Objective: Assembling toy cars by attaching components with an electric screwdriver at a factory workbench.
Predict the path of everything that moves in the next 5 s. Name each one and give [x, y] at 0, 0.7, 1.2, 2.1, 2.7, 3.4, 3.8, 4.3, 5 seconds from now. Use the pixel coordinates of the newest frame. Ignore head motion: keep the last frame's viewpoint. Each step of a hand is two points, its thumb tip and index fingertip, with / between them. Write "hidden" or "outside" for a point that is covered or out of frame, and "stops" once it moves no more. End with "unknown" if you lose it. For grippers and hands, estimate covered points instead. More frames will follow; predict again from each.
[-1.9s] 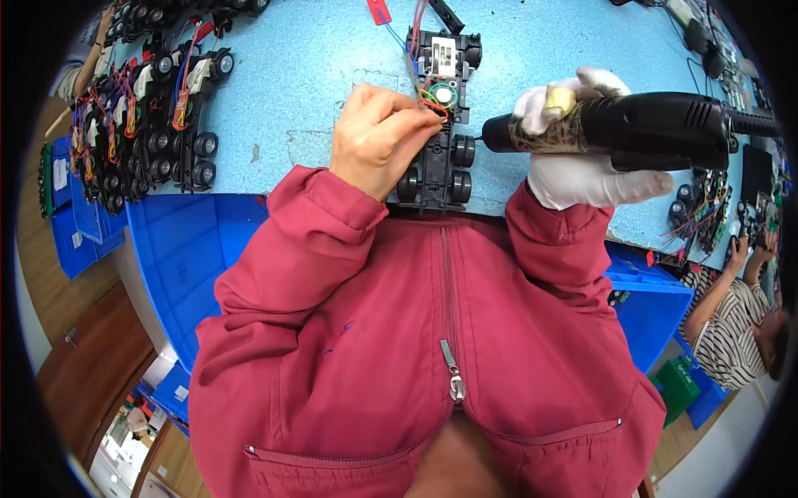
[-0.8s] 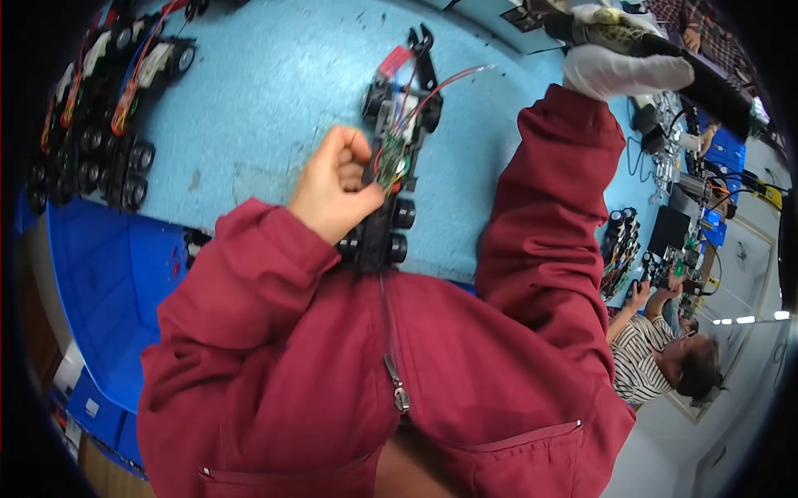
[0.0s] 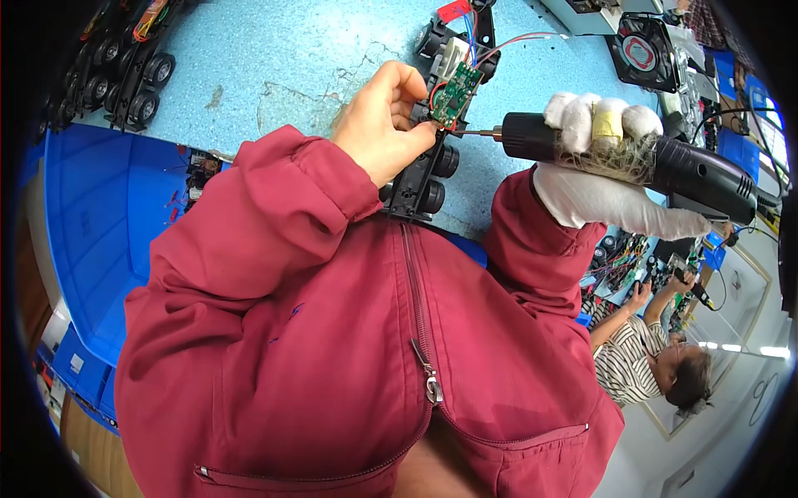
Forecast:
black electric screwdriver: [623, 154] [686, 4] hidden [701, 40] [637, 176] [628, 148] [665, 142] [664, 59] [615, 145]
small circuit board with wires: [455, 93] [427, 125] [429, 123] [429, 122] [448, 86] [451, 88] [452, 102] [432, 96] [450, 99]
left hand: [429, 132]/[420, 99] [418, 148]/[407, 108] [417, 145]/[405, 108] [416, 145]/[406, 104] [428, 122]/[418, 77] [435, 122]/[420, 80] [434, 134]/[403, 79] [459, 62]/[463, 43] [470, 65]/[474, 45]

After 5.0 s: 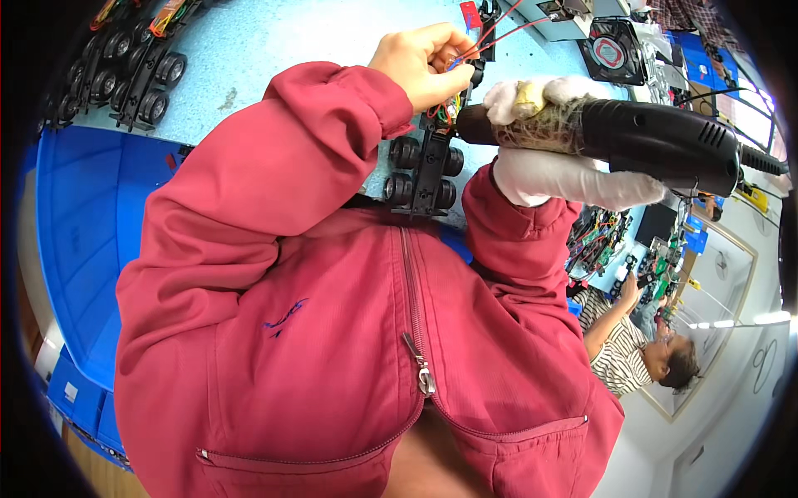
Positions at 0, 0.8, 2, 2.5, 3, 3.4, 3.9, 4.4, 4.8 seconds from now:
black electric screwdriver: [598, 134] [605, 152] [686, 117] hidden outside [666, 66] [628, 137] [626, 138] [631, 113]
small circuit board with wires: [446, 105] [437, 108] [446, 118] [444, 139] [447, 135] [452, 125] [458, 131] stops
left hand: [465, 73]/[469, 55] [439, 101]/[421, 75] [443, 110]/[445, 90] [434, 165]/[457, 104] [435, 154]/[451, 100] [436, 143]/[458, 95] [440, 151]/[464, 100] [443, 149]/[467, 103] [444, 154]/[458, 102]
right hand: [654, 236]/[589, 90] [634, 215]/[513, 116] [735, 200]/[712, 110] unknown

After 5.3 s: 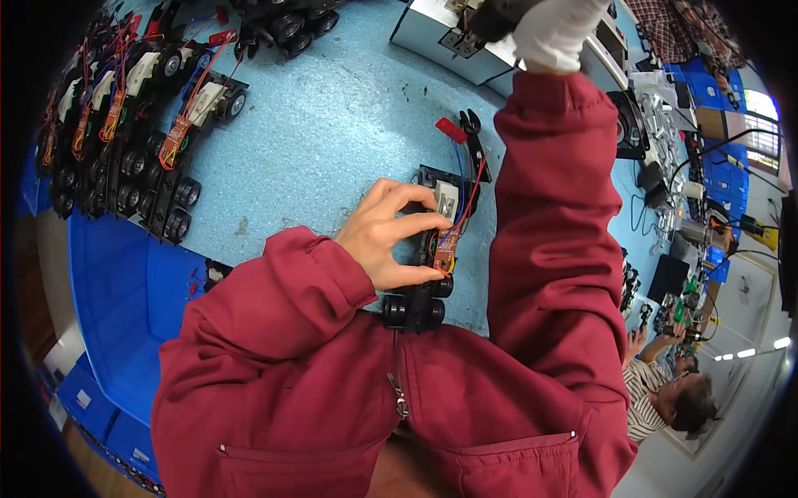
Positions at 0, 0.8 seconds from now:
black electric screwdriver: [505, 15] [588, 273]

